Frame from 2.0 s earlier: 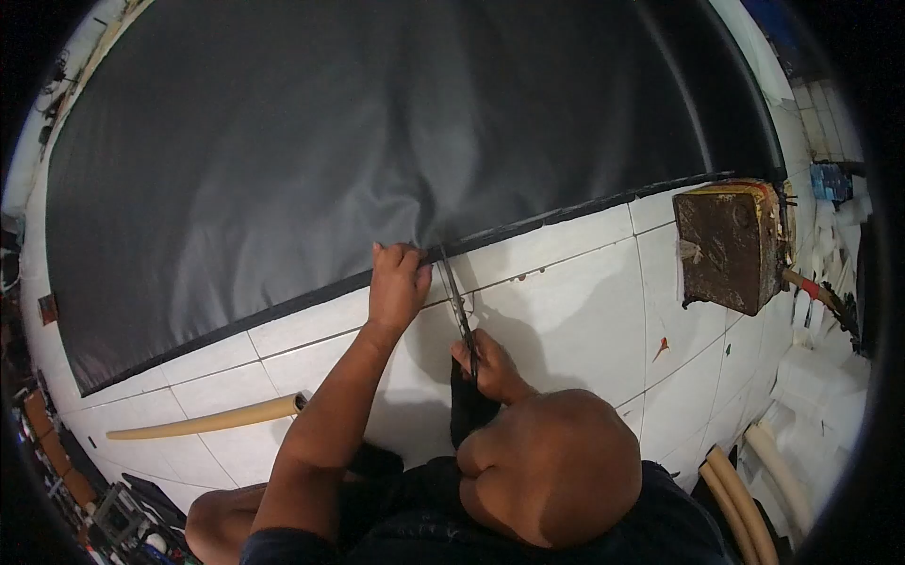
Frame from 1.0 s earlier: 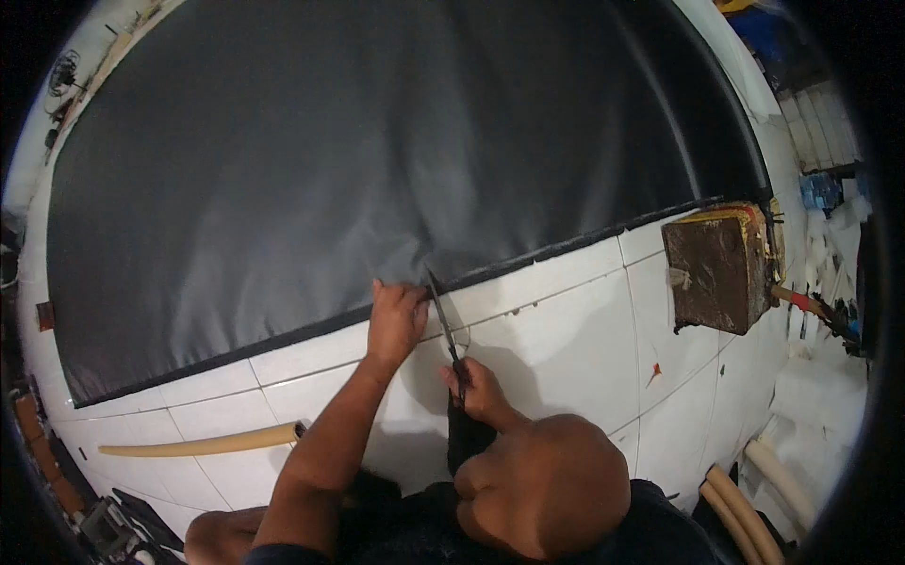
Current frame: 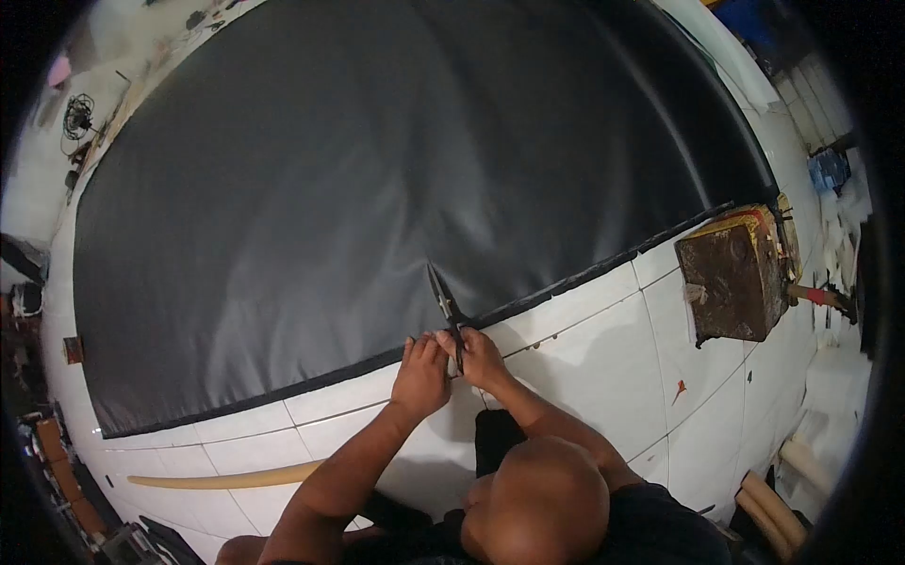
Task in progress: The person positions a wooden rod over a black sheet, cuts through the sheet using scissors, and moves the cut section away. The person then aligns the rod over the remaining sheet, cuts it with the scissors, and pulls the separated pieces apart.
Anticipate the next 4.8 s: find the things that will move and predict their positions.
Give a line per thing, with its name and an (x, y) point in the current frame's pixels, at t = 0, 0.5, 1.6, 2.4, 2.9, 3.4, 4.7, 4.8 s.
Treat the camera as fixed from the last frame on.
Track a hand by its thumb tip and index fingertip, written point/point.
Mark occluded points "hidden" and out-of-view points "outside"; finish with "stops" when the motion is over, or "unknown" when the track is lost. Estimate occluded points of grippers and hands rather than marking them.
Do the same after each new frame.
large black-handled scissors: (447, 311) (433, 277) (399, 194) (361, 108) (358, 98) (359, 98) (333, 28) (333, 27)
black leather sheet on a roll: (502, 162) (493, 131) (519, 148) stops
left hand: (444, 373)/(446, 337) (442, 374)/(444, 338) (461, 361)/(454, 319) (462, 366)/(454, 321) (379, 173)/(346, 148) (385, 175)/(351, 151) (366, 152)/(344, 148) (328, 97)/(313, 97)
right hand: (440, 335)/(456, 352) (424, 299)/(444, 320) (389, 205)/(407, 232) (347, 109)/(361, 131) (347, 110)/(363, 129) (349, 109)/(362, 132) (323, 34)/(337, 46) (324, 33)/(334, 49)

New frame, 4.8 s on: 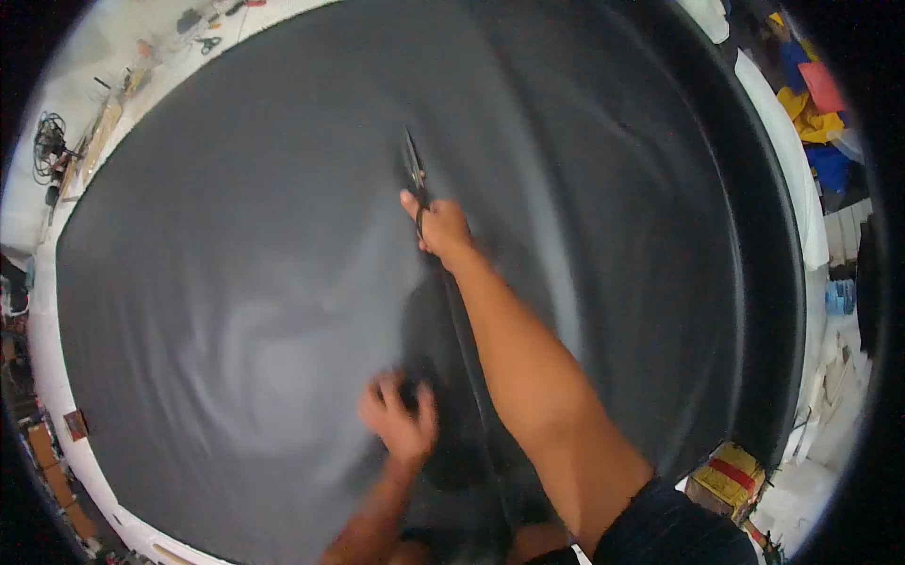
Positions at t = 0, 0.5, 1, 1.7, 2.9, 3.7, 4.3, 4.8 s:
large black-handled scissors: (419, 178) (418, 181) (383, 67) (367, 18) (587, 358) (639, 482) (604, 553) hidden
black leather sheet on a roll: (573, 254) (573, 254) (573, 254) (573, 254) (573, 254) (573, 254) (573, 254) (687, 450)
left hand: (428, 387)/(397, 367) (376, 201)/(344, 177) (378, 204)/(346, 179) (379, 207)/(348, 184) (384, 196)/(342, 174) outside outside outside
right hand: (401, 196)/(418, 230) (405, 200)/(418, 225) (370, 76)/(387, 101) (355, 23)/(368, 40) (558, 358)/(590, 345) (613, 510)/(627, 496) outside/(581, 562) (555, 556)/(564, 541)

